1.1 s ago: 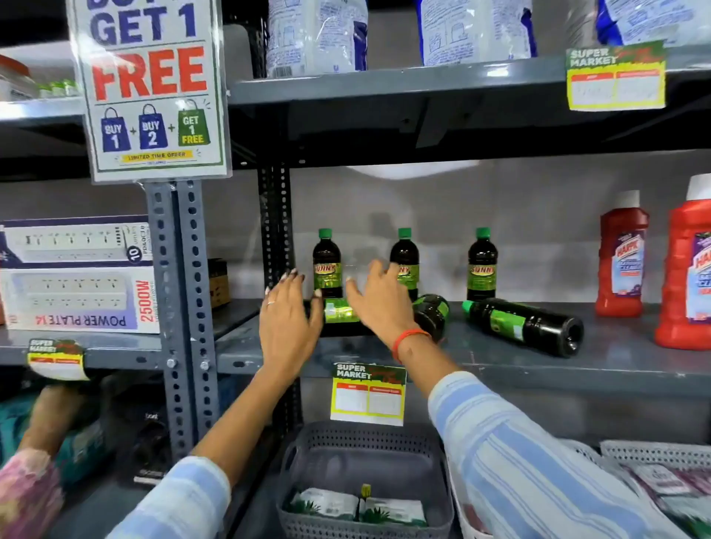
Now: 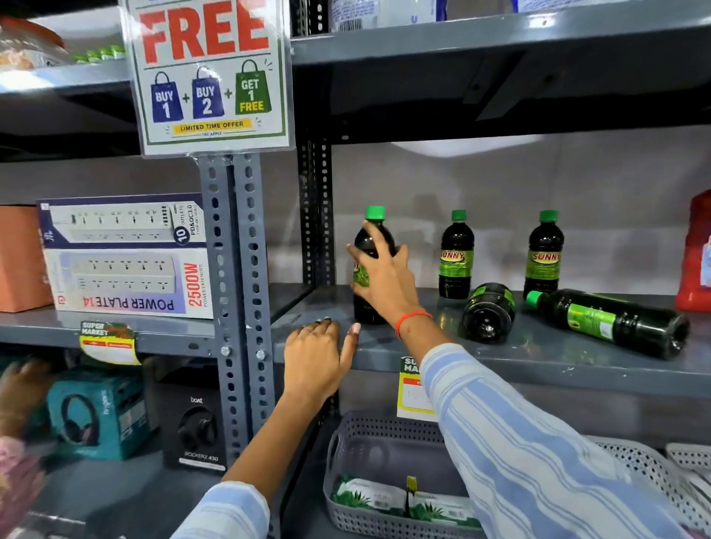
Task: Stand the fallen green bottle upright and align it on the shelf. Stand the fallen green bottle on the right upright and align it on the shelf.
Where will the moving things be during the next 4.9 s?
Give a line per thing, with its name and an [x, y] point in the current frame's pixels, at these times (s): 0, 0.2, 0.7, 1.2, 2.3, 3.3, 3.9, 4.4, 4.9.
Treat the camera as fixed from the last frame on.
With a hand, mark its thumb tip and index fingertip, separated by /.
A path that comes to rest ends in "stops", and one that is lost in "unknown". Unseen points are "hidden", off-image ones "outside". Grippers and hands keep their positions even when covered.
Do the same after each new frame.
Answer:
dark Sunny bottle with green cap: [373, 270] [370, 269] [367, 268] [364, 267] [348, 275] stops
dark Sunny bottle with green cap: [489, 311] [489, 311] [489, 311] [489, 311] [485, 316] [473, 271] [470, 272] [474, 278] [473, 278]
dark Sunny bottle with green cap: [608, 321] [608, 321] [608, 321] [608, 321] [608, 321] [608, 321] [608, 321] [608, 321] [593, 315]
left hand: [353, 326]/[333, 347] [352, 325]/[333, 346] [349, 326]/[333, 340] [348, 327]/[333, 334] [462, 329]/[424, 344] [470, 335]/[446, 356] [468, 335]/[445, 353] [478, 325]/[435, 293] [567, 343]/[533, 324]
right hand: [355, 284]/[351, 248] [354, 292]/[357, 236] [351, 306]/[378, 276] [350, 303]/[365, 286] [480, 294]/[491, 305] [459, 298]/[489, 266] [459, 309]/[470, 288] [475, 308]/[473, 293] [582, 333]/[611, 309]

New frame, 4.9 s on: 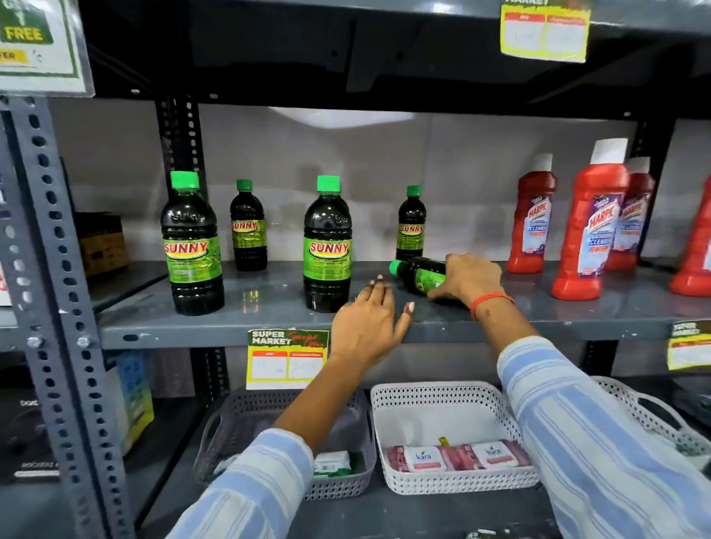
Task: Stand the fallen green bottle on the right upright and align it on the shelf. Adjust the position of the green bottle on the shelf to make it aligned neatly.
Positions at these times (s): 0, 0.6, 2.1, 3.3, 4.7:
dark Sunny bottle with green cap: [435, 279] [434, 245] [444, 250] [463, 252] [461, 251]
left hand: [405, 305]/[385, 290] [409, 307]/[384, 320] [409, 307]/[383, 322] [444, 278]/[420, 244] [338, 286]/[319, 273]
right hand: [425, 296]/[450, 273] [417, 260]/[433, 250] [420, 285]/[429, 271] [470, 271]/[495, 244] [338, 289]/[344, 274]

